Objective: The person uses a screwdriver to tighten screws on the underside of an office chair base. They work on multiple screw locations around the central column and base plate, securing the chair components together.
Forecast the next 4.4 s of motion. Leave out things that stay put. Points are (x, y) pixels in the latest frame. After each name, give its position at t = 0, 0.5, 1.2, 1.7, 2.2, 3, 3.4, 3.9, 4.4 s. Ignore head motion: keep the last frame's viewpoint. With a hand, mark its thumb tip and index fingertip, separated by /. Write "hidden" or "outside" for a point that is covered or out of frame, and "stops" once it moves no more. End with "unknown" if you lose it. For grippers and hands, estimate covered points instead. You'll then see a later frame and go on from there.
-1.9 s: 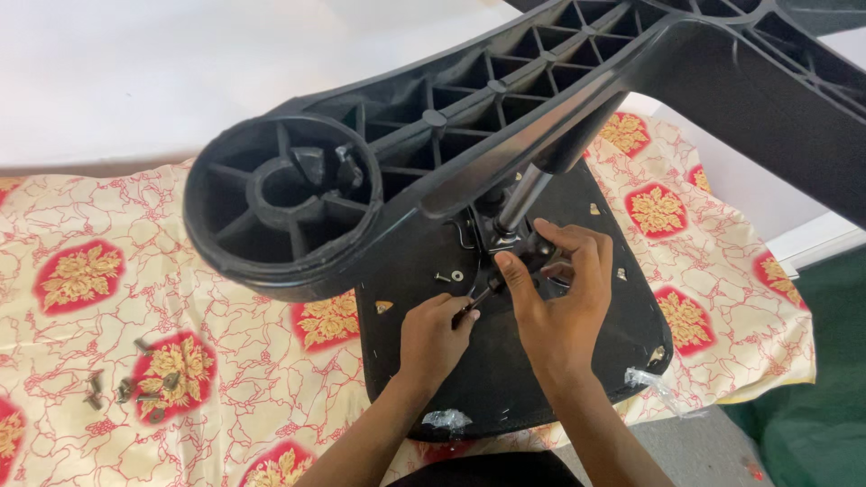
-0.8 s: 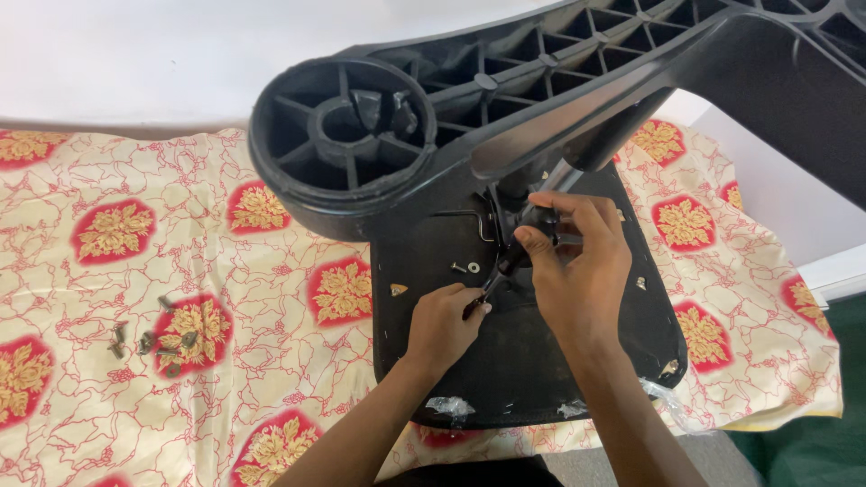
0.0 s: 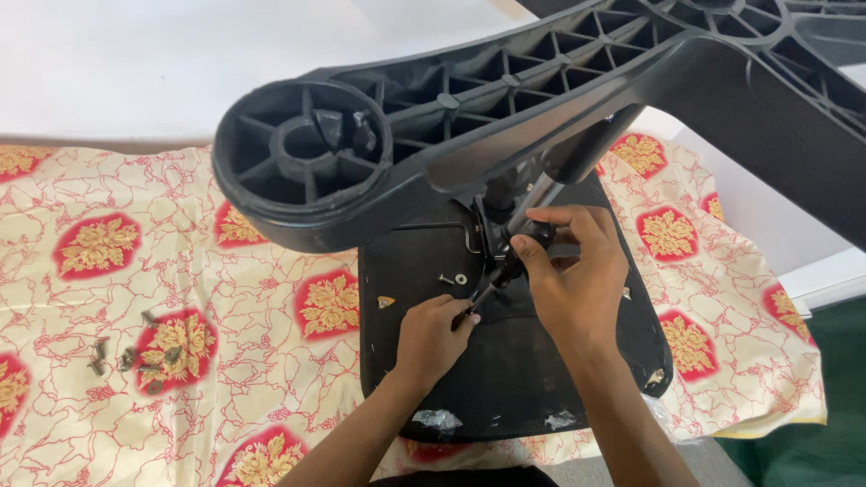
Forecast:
right hand: (514, 240)/(531, 215) (507, 260)/(533, 232) (523, 246)/(536, 214) (499, 240)/(530, 216) (516, 247)/(525, 215) (506, 262)/(524, 224) (503, 261)/(518, 230) (498, 257)/(523, 237) (523, 258)/(536, 228)

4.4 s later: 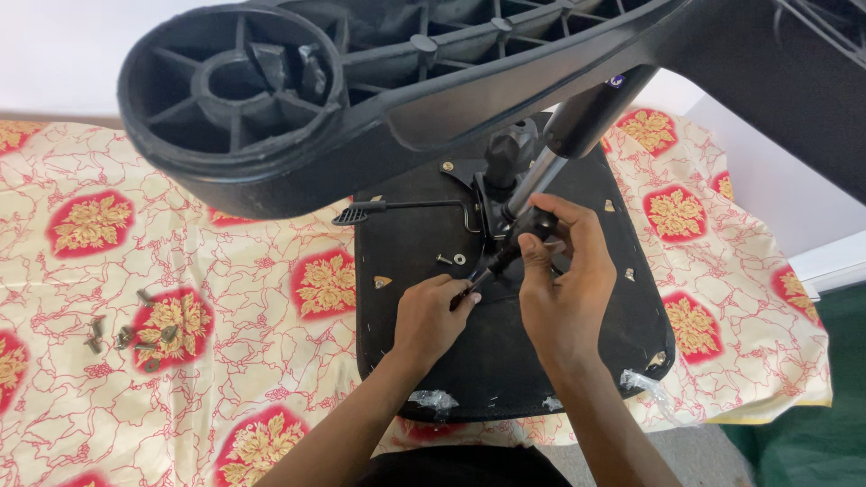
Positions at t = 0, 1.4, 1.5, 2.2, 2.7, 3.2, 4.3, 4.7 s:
right hand: (524, 235)/(539, 202) (483, 235)/(523, 213) (490, 230)/(528, 211) (511, 232)/(543, 210) (516, 224)/(536, 197) (483, 221)/(516, 200) (492, 226)/(522, 202) (497, 226)/(510, 194)

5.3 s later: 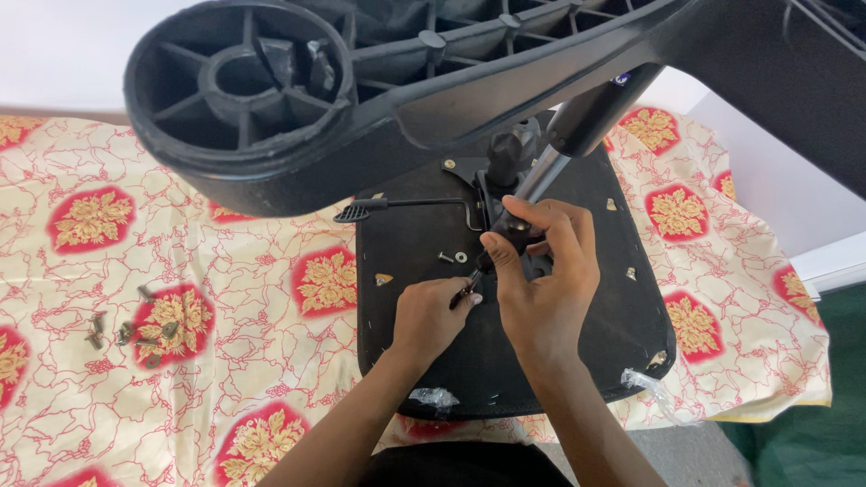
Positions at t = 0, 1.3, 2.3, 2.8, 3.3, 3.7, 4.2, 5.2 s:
right hand: (481, 233)/(508, 204) (508, 227)/(537, 196) (498, 220)/(510, 193) (497, 221)/(523, 197) (516, 222)/(522, 194) (494, 221)/(513, 200) (509, 220)/(525, 194) (490, 231)/(526, 197)

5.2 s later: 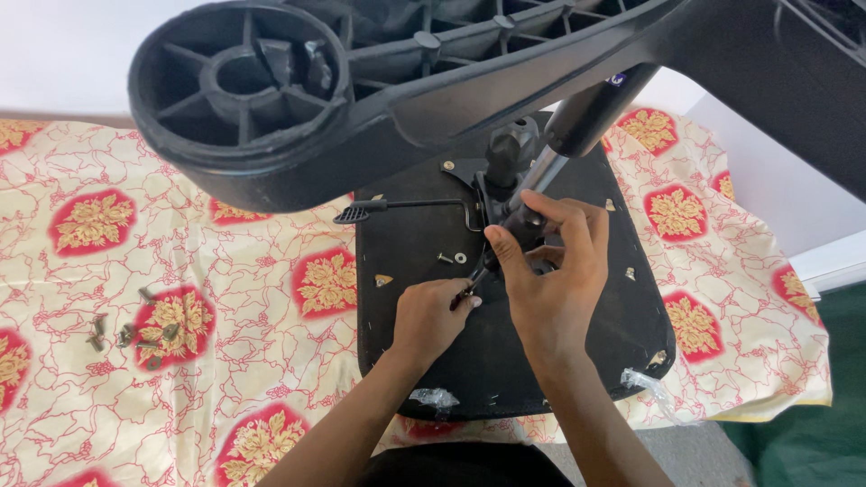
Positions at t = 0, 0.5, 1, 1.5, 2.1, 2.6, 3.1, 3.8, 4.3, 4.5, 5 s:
right hand: (488, 230)/(524, 197) (509, 228)/(525, 189) (506, 226)/(535, 200) (497, 233)/(522, 201) (519, 223)/(533, 188) (489, 217)/(523, 192) (507, 221)/(517, 186) (504, 224)/(537, 183) (487, 224)/(523, 196) stops

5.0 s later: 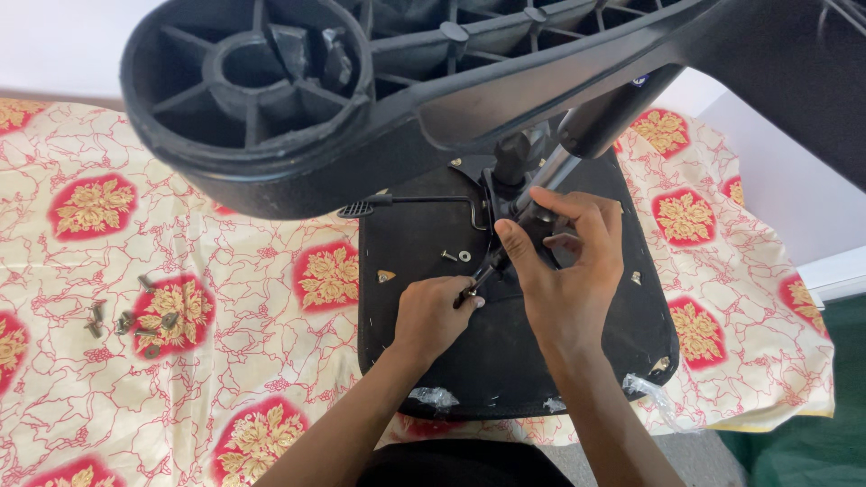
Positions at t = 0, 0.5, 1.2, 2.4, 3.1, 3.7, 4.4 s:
right hand: (502, 225)/(534, 197) (513, 222)/(531, 185) (494, 224)/(528, 194) (519, 228)/(548, 191) (511, 225)/(548, 194) (493, 231)/(521, 205) (529, 219)/(537, 192)

